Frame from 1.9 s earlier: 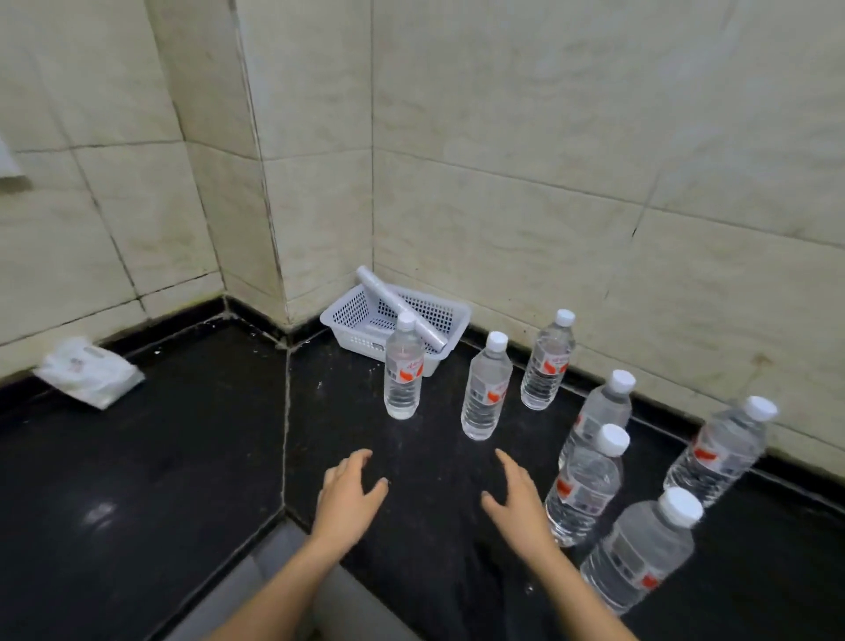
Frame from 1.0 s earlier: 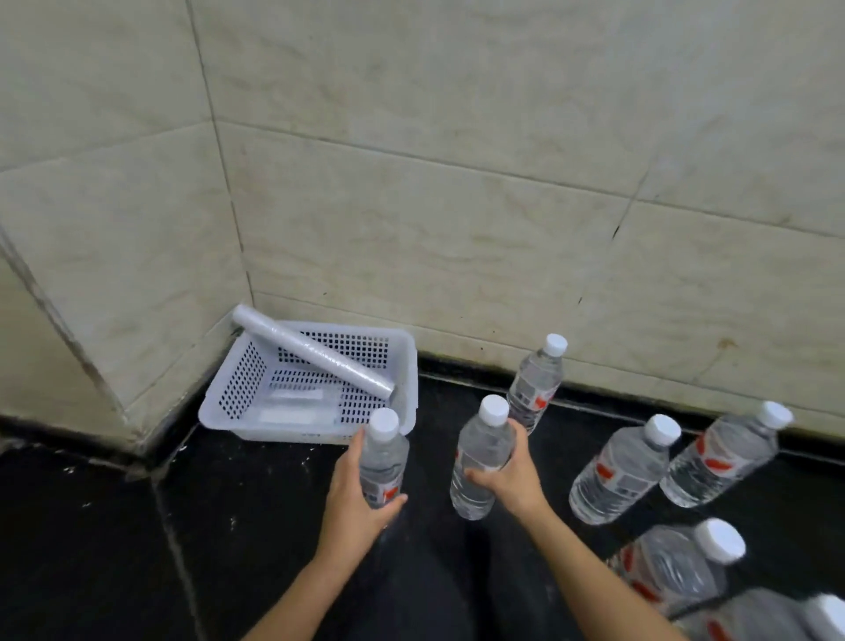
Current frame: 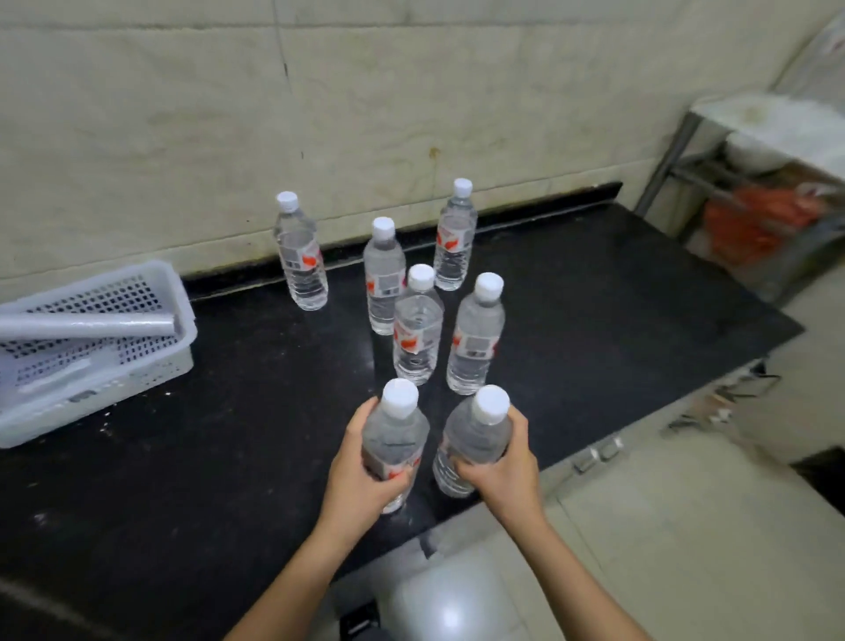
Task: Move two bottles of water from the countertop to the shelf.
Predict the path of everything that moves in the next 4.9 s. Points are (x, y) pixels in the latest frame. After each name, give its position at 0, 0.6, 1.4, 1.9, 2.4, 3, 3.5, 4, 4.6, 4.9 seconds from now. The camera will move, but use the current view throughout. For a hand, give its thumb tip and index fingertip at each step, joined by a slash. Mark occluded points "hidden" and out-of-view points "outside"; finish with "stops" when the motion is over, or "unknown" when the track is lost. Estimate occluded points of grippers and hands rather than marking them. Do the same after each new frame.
clear water bottle with red label: (393, 445) (788, 475) outside outside outside outside (842, 16) (831, 17) (829, 24) (828, 33)
clear water bottle with red label: (471, 441) outside outside outside outside outside (827, 31) (804, 42) (814, 42) (814, 42)
left hand: (418, 474)/(384, 401) (804, 512)/(785, 416) outside outside outside outside (799, 54)/(815, 3) (798, 45)/outside (812, 43)/(808, 1) (810, 54)/(790, 10)
right hand: (447, 462)/(485, 410) (825, 509)/outside outside outside outside outside (817, 29)/(842, 9) (798, 34)/(831, 19) (835, 78)/outside (827, 86)/(831, 63)

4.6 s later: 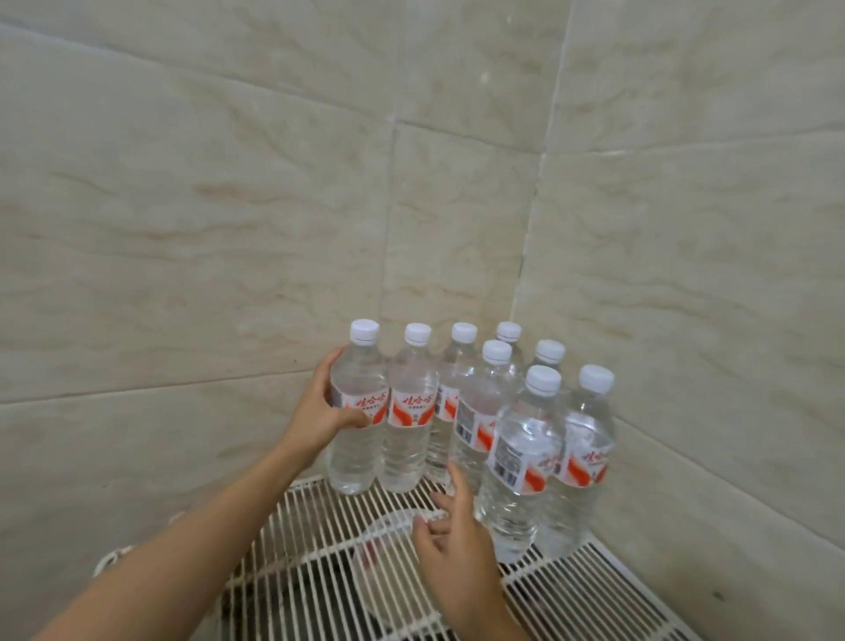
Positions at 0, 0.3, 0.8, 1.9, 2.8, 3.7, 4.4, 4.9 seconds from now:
clear water bottle with red label: (358, 406) (364, 418) (324, 555) (314, 429) (345, 419) stops
left hand: (373, 424)/(356, 349) (379, 441)/(341, 358) (334, 493)/(326, 437) (304, 384)/(280, 360) (254, 457)/(252, 436) unknown
right hand: (411, 512)/(451, 441) (396, 533)/(415, 467) (352, 514)/(345, 449) (290, 472)/(340, 388) (321, 438)/(375, 412) outside unknown

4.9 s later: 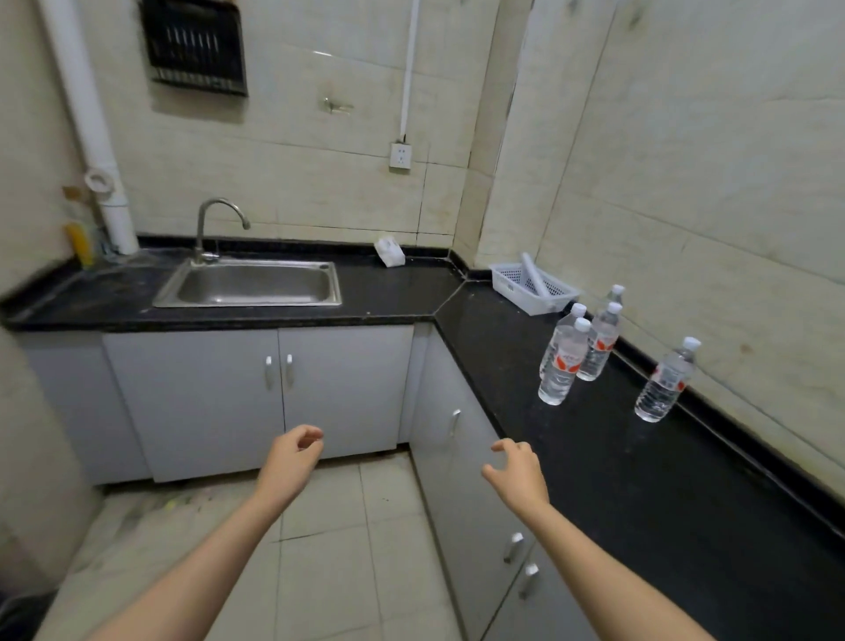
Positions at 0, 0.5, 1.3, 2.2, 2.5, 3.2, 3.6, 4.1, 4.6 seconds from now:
clear water bottle with red label: (558, 337) (558, 337) (558, 337) (558, 337) (571, 342) (529, 336) (524, 354) (529, 476) outside
clear water bottle with red label: (564, 362) (564, 362) (564, 362) (575, 362) (561, 365) (526, 363) (499, 410) (429, 560) outside
left hand: (318, 444)/(324, 439) (352, 376)/(359, 374) (442, 329)/(446, 329) (536, 351)/(549, 336) (563, 356)/(579, 350) (519, 343)/(531, 340) (503, 361)/(529, 356) (490, 460)/(550, 500) outside
right hand: (487, 466)/(493, 448) (475, 412)/(482, 408) (506, 382)/(540, 378) (562, 359)/(590, 364) (548, 360)/(578, 366) (517, 355)/(539, 368) (498, 395)/(510, 416) (441, 529)/(442, 567) outside

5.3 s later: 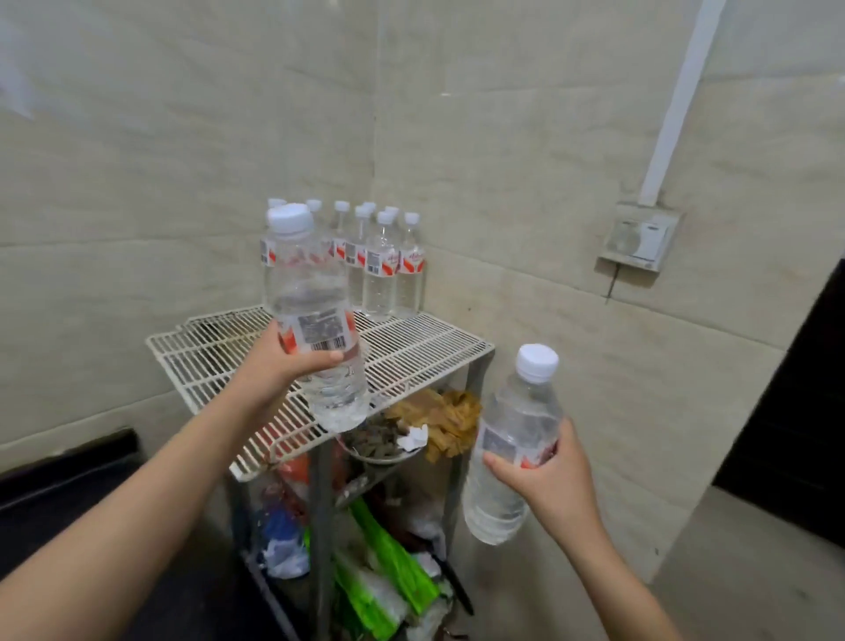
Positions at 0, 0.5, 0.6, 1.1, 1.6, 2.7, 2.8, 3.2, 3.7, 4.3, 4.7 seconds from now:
clear water bottle with red label: (317, 321) (253, 298) (244, 288) (250, 278) (311, 272) (311, 268) stops
clear water bottle with red label: (511, 445) (383, 278) (358, 266) (338, 260) (341, 266) stops
left hand: (349, 367)/(335, 314) (300, 319)/(274, 295) (288, 302)/(262, 285) (290, 287)/(261, 271) (332, 289)/(321, 263) (173, 346)/(159, 339) (179, 350)/(162, 342) (121, 563)/(110, 552) unknown
right hand: (477, 463)/(520, 417) (360, 276)/(393, 260) (336, 263)/(370, 249) (314, 257)/(349, 254) (302, 218)/(289, 199) (295, 221)/(313, 215) (294, 222)/(313, 208) (215, 415)/(191, 409) outside unknown

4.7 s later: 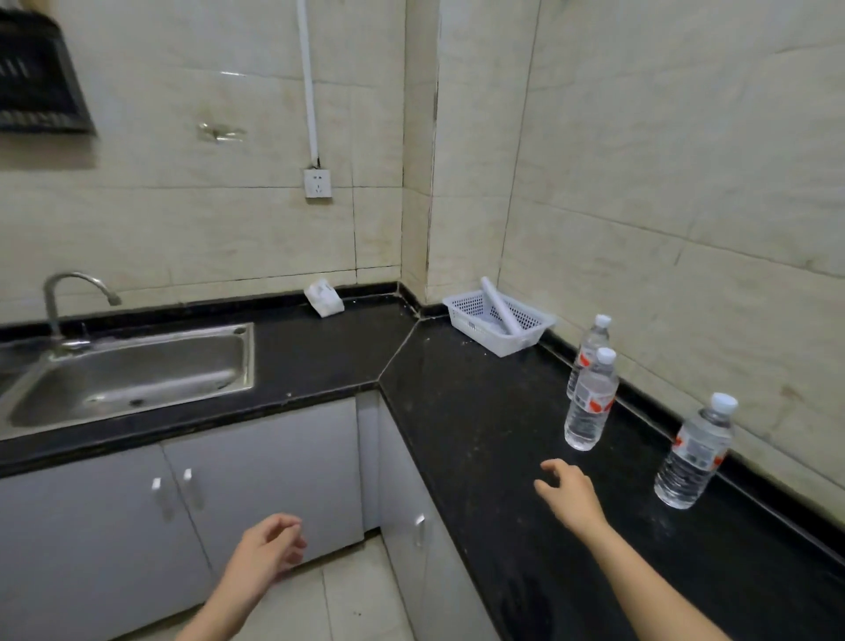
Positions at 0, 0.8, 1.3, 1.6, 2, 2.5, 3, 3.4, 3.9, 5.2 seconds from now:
clear water bottle with red label: (589, 352) (589, 352) (585, 350) (584, 355) (528, 391) (567, 608) outside hidden hidden hidden
clear water bottle with red label: (590, 400) (590, 400) (585, 393) (588, 402) (581, 466) outside hidden hidden hidden hidden
left hand: (293, 531)/(301, 534) (522, 379)/(526, 379) (578, 376)/(577, 354) (588, 374)/(589, 361) (525, 419)/(539, 399) outside/(608, 633) outside unknown
right hand: (535, 484)/(540, 467) (595, 407)/(633, 391) (565, 386)/(600, 377) (571, 389)/(612, 391) (562, 442)/(605, 463) outside unknown

